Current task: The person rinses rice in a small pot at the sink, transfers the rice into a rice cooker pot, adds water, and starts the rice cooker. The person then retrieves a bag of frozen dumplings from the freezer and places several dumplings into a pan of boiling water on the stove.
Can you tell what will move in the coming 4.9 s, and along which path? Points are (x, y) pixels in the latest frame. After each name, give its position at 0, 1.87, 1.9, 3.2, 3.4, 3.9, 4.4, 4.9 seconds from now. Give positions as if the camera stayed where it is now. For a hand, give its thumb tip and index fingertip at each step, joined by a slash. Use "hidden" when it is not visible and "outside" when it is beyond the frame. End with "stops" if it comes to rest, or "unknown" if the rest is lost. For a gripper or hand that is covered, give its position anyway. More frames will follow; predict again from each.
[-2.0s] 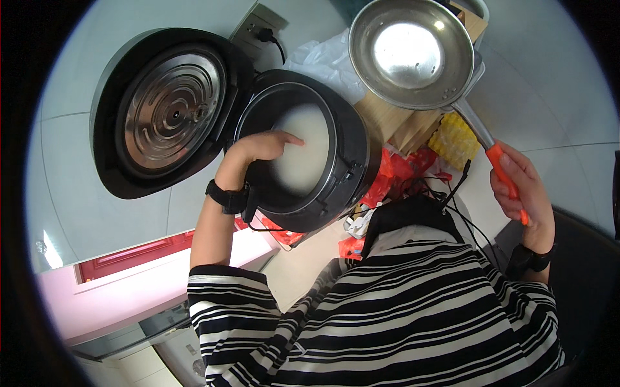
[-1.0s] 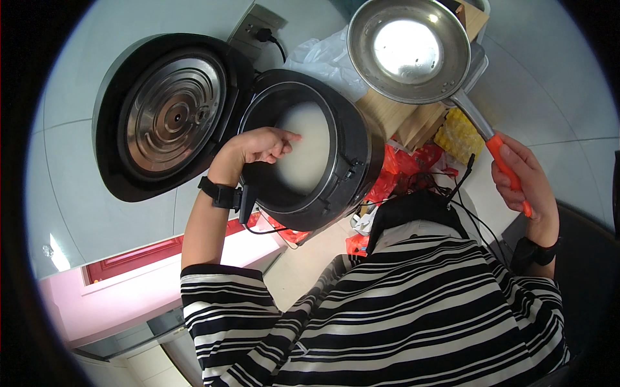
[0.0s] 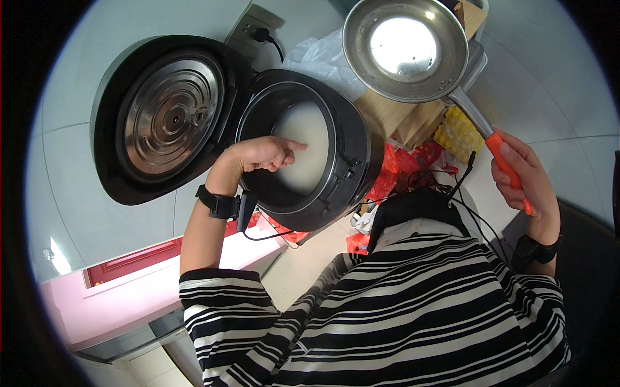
small steel saucepan with orange handle: hidden (406, 50) (406, 50) (416, 48) (417, 48) (421, 50) (436, 52) (433, 52)
left hand: (274, 166)/(303, 151) (276, 173)/(301, 162) (275, 173)/(299, 163) (289, 145)/(291, 138) (300, 130)/(300, 116) (315, 160)/(319, 164) (319, 147)/(327, 153) (277, 162)/(297, 150)

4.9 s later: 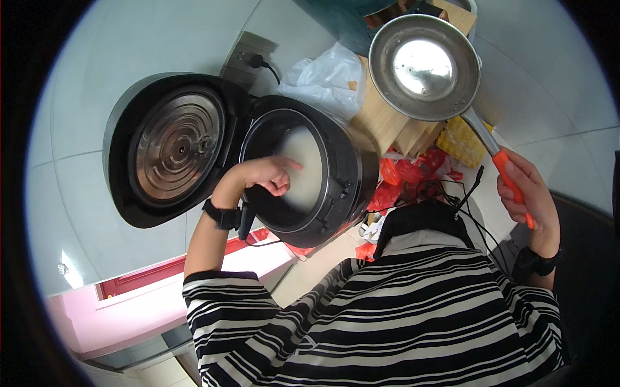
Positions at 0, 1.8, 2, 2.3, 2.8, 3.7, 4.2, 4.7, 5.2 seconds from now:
small steel saucepan with orange handle: (424, 68) (408, 70) (408, 69) (408, 69) (408, 68) (200, 262) (219, 282) (227, 266) (227, 261)
left hand: (281, 184)/(300, 170) (277, 194)/(300, 175) (278, 193)/(301, 174) (278, 194)/(300, 174) (277, 191)/(299, 174) (248, 276)/(268, 248) (256, 287)/(262, 285) (258, 284)/(267, 283) (256, 282)/(266, 280)

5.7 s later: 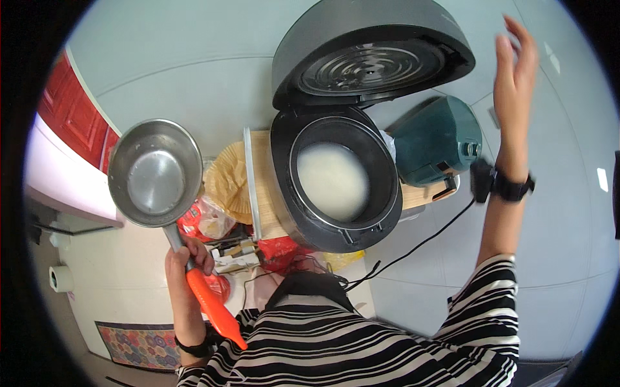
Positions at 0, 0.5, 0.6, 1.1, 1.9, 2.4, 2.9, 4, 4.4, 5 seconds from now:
small steel saucepan with orange handle: (156, 174) (154, 192) (155, 191) (224, 182) (169, 218) (121, 244) (139, 238) (154, 257) (157, 248) (161, 239)
black hinged rice cooker lid: (370, 58) (364, 151) (358, 159) (348, 163) (340, 158) stops
left hand: (183, 246)/(190, 253) (194, 262)/(200, 255) (210, 262)/(206, 250) (310, 227)/(281, 238) (218, 282)/(205, 286) (192, 296)/(182, 300) (205, 293)/(196, 298) (217, 311)/(211, 314) (220, 306)/(213, 308) (219, 297)/(211, 300)
right hand: (502, 36)/(501, 21) (439, 174)/(435, 166) (408, 214)/(411, 211) (369, 223)/(373, 225) (362, 111)/(350, 97) (399, 154)/(393, 133) (372, 230)/(370, 206) (352, 237)/(406, 203) (367, 247)/(402, 206) (359, 230)/(388, 186)

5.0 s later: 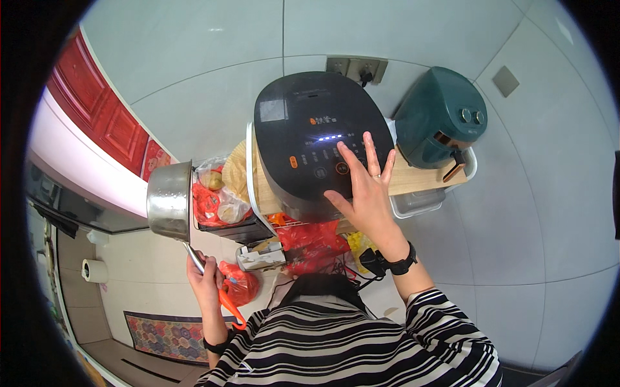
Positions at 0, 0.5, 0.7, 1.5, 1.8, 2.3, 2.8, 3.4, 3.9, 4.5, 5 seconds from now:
small steel saucepan with orange handle: (170, 201) (172, 194) (174, 192) (181, 190) (177, 196) (153, 326) outside outside hidden hidden hidden
left hand: (211, 258)/(204, 259) (212, 251)/(205, 253) (213, 249)/(205, 251) (215, 249)/(208, 250) (215, 253)/(208, 254) (208, 346)/(206, 348) outside (142, 382)/(142, 379) (105, 359)/(110, 360) (96, 364)/(97, 365) unknown
right hand: (326, 191)/(348, 146) (310, 199)/(322, 155) (309, 199)/(322, 154) (350, 194)/(350, 166) (351, 192)/(364, 152) (304, 262)/(291, 259) (226, 372)/(222, 380) outside (89, 341)/(93, 340) (64, 314)/(64, 311) unknown

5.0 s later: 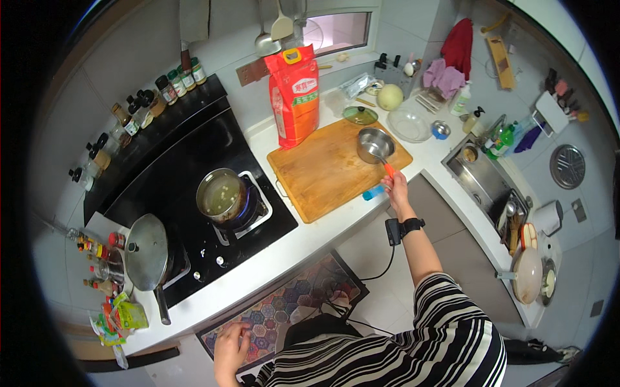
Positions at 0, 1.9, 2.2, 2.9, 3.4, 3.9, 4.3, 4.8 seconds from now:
small steel saucepan with orange handle: (375, 146) (364, 137) stops
large glass pan lid with knob: (145, 252) (137, 257) (151, 268) (300, 219) (313, 195) (309, 178) (305, 181) (305, 181)
left hand: (249, 335)/(247, 329) (123, 256)/(120, 242) (128, 270)/(124, 252) (299, 208)/(282, 198) (319, 180)/(314, 173) (312, 151)/(303, 148) (340, 262)/(354, 249) (214, 372)/(215, 366)
right hand: (396, 171)/(393, 170) (289, 263)/(289, 254) (337, 258)/(337, 251) (441, 268)/(447, 258) (458, 295)/(465, 286) (448, 301)/(454, 289) (386, 277)/(383, 271) (265, 347)/(260, 342)

